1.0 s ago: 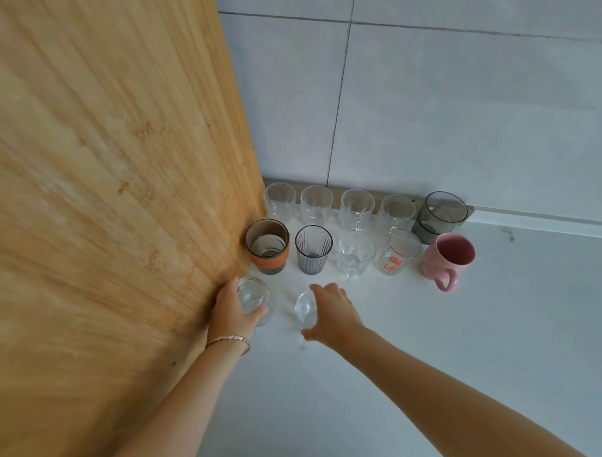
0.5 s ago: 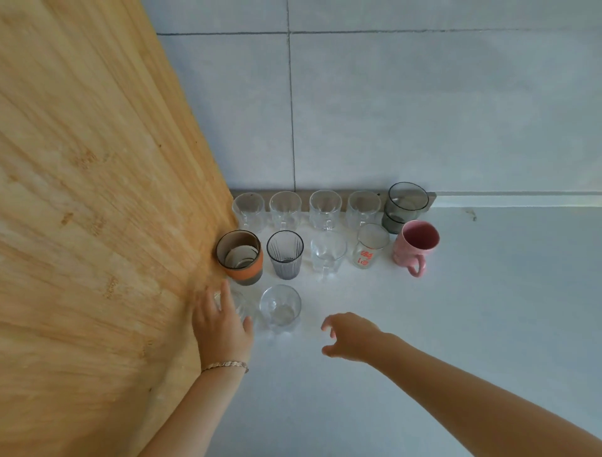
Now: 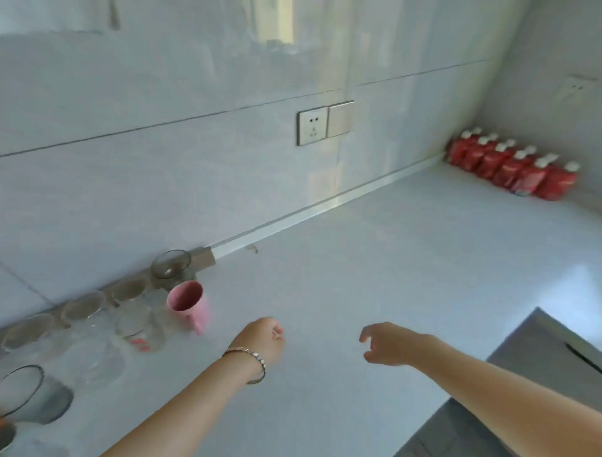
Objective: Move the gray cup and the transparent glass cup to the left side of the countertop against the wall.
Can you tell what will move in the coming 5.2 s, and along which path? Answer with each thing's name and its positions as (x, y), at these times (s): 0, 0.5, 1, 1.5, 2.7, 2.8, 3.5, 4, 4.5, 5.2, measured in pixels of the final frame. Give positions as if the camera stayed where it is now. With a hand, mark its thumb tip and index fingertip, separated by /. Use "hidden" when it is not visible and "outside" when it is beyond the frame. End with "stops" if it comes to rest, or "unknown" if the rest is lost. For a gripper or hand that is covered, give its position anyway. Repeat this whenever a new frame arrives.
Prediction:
gray ribbed cup: hidden outside outside outside outside outside outside outside (102, 423) (103, 415)
clear glass mug: hidden outside outside outside outside outside (467, 394) (284, 381) (225, 368) (151, 381)
left hand: (276, 334)/(282, 330) (518, 287)/(523, 291) outside outside outside outside outside outside (116, 426)/(78, 401) (105, 424)/(87, 382)
right hand: (365, 351)/(359, 337) outside outside outside outside outside (494, 442)/(436, 357) (296, 414)/(254, 359) (222, 395)/(199, 344) (134, 410)/(143, 350)

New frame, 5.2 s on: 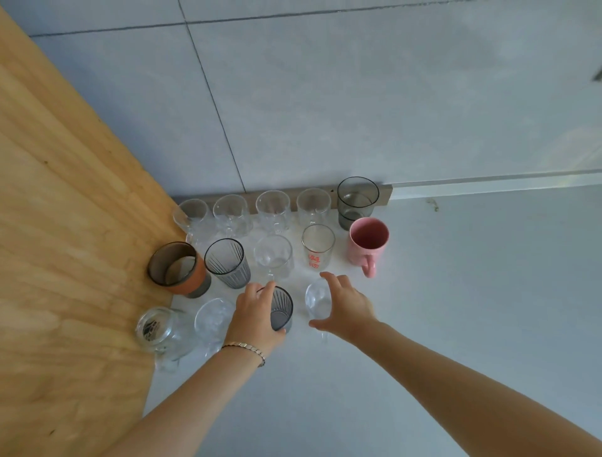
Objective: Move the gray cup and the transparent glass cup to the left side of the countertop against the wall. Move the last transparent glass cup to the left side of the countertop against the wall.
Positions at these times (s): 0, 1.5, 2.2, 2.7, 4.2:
gray ribbed cup: (278, 310) hidden hidden hidden outside
clear glass mug: (320, 302) hidden hidden hidden outside

